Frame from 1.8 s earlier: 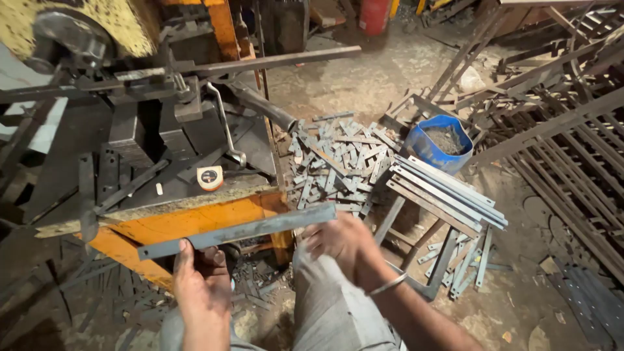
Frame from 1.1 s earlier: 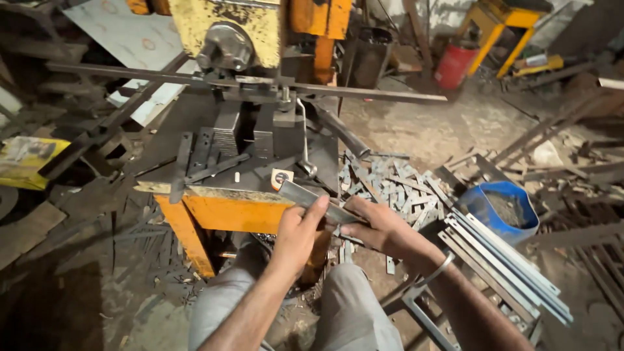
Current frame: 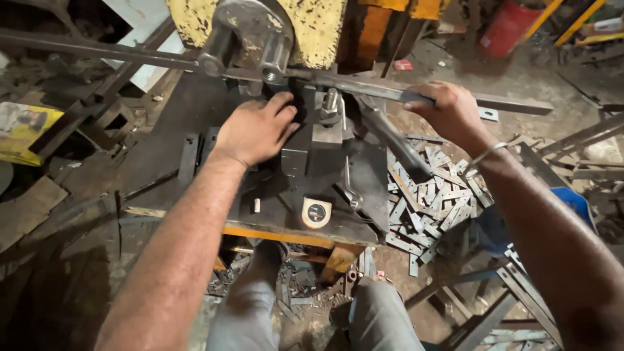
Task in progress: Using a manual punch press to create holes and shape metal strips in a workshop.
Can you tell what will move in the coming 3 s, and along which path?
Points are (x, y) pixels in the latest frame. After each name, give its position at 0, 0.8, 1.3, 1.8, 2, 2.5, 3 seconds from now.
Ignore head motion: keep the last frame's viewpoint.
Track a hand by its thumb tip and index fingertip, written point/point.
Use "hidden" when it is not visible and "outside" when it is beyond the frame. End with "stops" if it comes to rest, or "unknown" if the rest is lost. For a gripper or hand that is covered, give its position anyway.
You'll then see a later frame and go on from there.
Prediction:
gray metal strip with hole: (406, 97) (389, 90) (384, 85) stops
left hand: (296, 128)/(290, 111) (296, 121)/(277, 109) (293, 121)/(274, 114) (293, 120)/(273, 112) (294, 121)/(274, 113) (290, 122)/(274, 112) (291, 119)/(273, 119)
right hand: (405, 108)/(409, 93) (365, 94)/(370, 74) (359, 91)/(360, 79) stops

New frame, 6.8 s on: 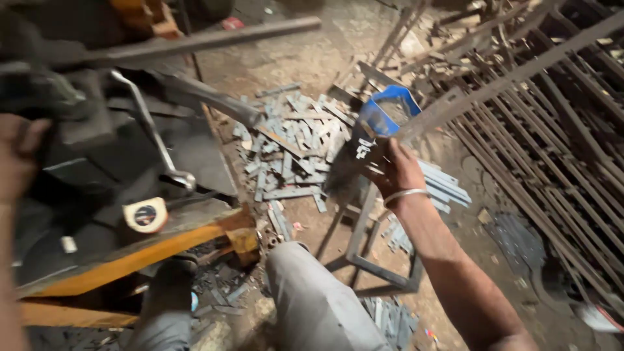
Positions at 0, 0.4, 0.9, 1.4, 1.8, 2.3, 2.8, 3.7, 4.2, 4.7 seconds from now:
rusty metal strip with hole: (400, 139) (287, 113) (224, 72) (188, 65) (167, 58) (148, 56) (152, 58) (149, 61) (145, 63) (150, 61)
left hand: (33, 141)/(26, 155) (83, 124)/(60, 132) (71, 116)/(49, 122) (74, 124)/(59, 111) (68, 120)/(54, 104) (67, 122)/(51, 109) (66, 121)/(46, 120) stops
right hand: (393, 140)/(381, 140) (300, 108)/(293, 110) (225, 67)/(224, 70) (188, 60)/(186, 65) (141, 58)/(155, 74) (141, 66)/(133, 40) (138, 61)/(132, 51) (129, 69)/(136, 61) stops

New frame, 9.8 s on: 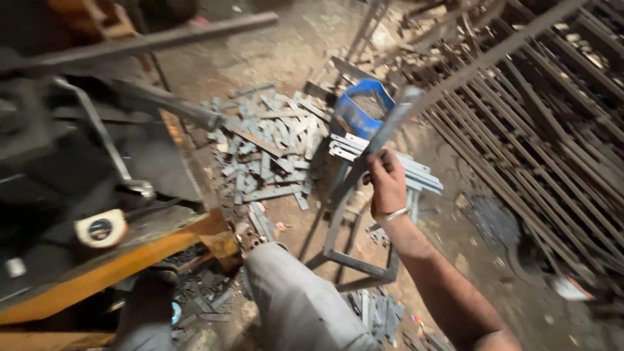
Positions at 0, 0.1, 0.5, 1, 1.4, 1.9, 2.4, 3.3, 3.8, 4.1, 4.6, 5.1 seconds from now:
gray metal strip with hole: (375, 146) (353, 142) (202, 118) (123, 71) (179, 63) (134, 117) (186, 93) (169, 43) (97, 53) (64, 60) stops
right hand: (365, 164)/(365, 163) (354, 142)/(349, 141) (230, 97)/(214, 100) (141, 51)/(130, 53) (157, 66)/(157, 66) (129, 124)/(133, 124) (167, 92)/(160, 98) (173, 23)/(164, 30) (78, 42)/(78, 50) (25, 63)/(49, 79) (52, 66)/(47, 44) (50, 66)/(49, 49)

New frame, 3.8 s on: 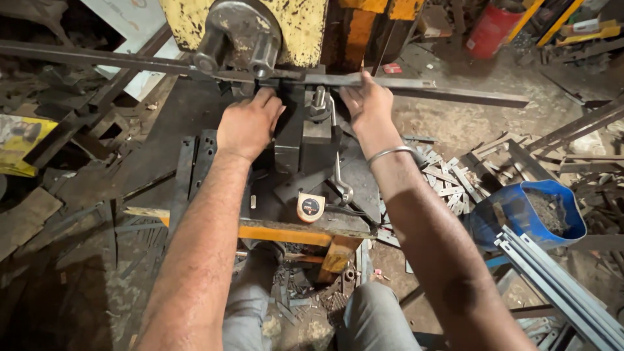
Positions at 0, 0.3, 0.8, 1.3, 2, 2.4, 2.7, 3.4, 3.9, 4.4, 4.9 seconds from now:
gray metal strip with hole: (371, 83) (355, 83) (358, 83) (357, 83) (355, 84) (355, 85) (356, 83) (355, 82) (354, 89) (370, 95) (386, 100)
left hand: (283, 111)/(274, 107) (281, 112)/(273, 107) (282, 112)/(269, 109) (282, 112)/(267, 110) (280, 112)/(268, 111) (283, 110)/(268, 110) (283, 110)/(267, 110) (285, 106)/(268, 111) (284, 114)/(265, 118) unknown
right hand: (365, 72)/(360, 77) (333, 77)/(336, 91) (352, 86)/(356, 71) (349, 86)/(353, 74) stops

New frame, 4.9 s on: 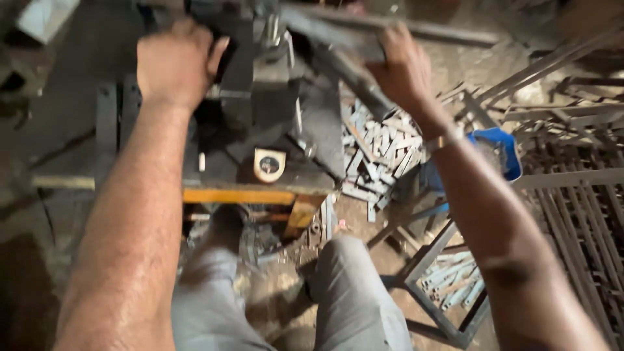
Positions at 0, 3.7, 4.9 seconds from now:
gray metal strip with hole: hidden (480, 191) (386, 83)
right hand: (369, 56)/(380, 44) (489, 194)/(487, 190) (381, 94)/(386, 87)

